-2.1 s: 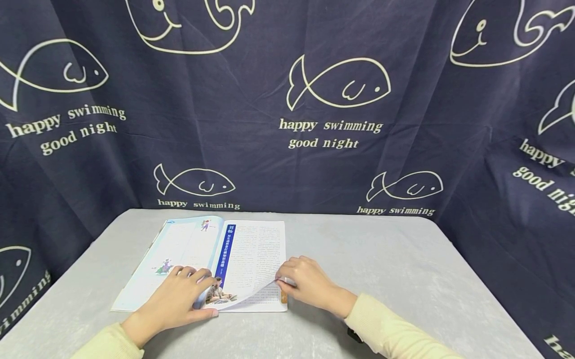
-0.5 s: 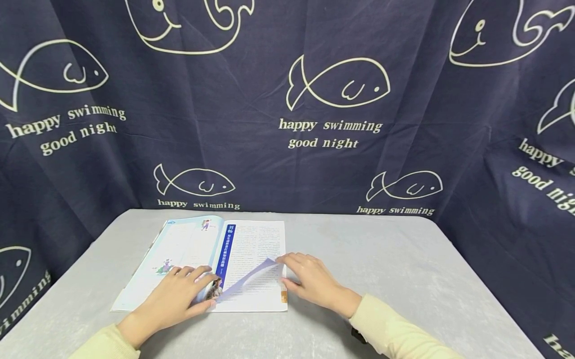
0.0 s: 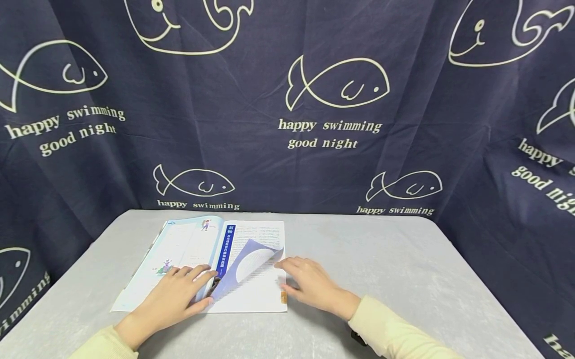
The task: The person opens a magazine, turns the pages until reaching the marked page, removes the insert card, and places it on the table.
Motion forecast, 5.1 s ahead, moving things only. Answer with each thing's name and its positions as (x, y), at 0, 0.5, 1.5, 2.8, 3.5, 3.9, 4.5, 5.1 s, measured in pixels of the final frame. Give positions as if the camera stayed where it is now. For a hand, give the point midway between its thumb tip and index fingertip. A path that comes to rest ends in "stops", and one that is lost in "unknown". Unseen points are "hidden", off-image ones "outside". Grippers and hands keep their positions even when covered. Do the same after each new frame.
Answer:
right hand: (283, 278) (281, 289) (281, 301) (280, 303) stops

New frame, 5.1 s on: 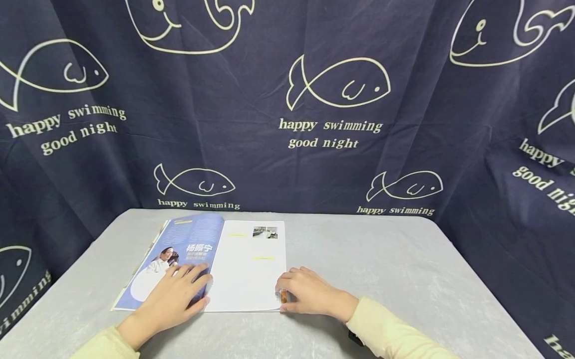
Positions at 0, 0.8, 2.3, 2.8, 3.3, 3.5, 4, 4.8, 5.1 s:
right hand: (284, 304) (287, 297) (280, 283) (281, 280) (281, 272) (281, 270) (281, 275) (279, 284) (278, 282)

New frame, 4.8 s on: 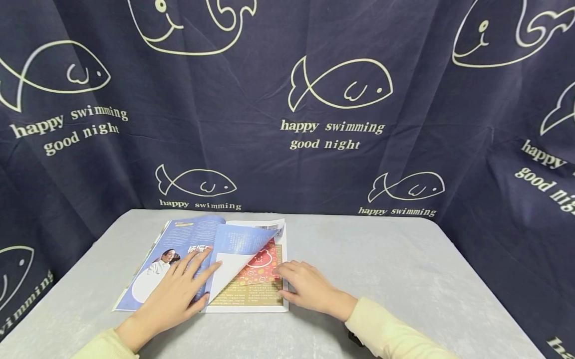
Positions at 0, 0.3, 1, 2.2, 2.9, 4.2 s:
left hand: (218, 280) (219, 281) (221, 284) (216, 286) (214, 289) (217, 292)
right hand: (280, 285) (280, 283) (281, 275) (280, 257) (278, 248) (274, 247)

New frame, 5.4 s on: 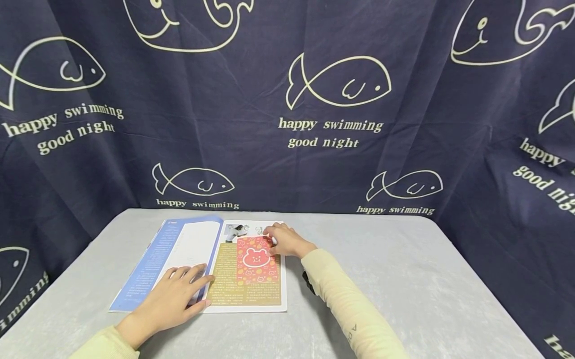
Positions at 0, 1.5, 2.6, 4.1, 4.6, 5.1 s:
right hand: (271, 245) (271, 246) (271, 244) (274, 237) (275, 233) (281, 233)

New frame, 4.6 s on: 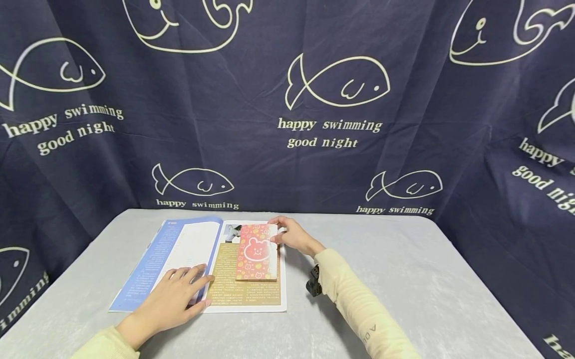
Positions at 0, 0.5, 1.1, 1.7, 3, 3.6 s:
red card with bear design: (257, 251) (262, 250) (280, 251) (301, 253) (318, 255) (317, 256)
right hand: (275, 233) (280, 233) (299, 234) (319, 237) (335, 236) (339, 236)

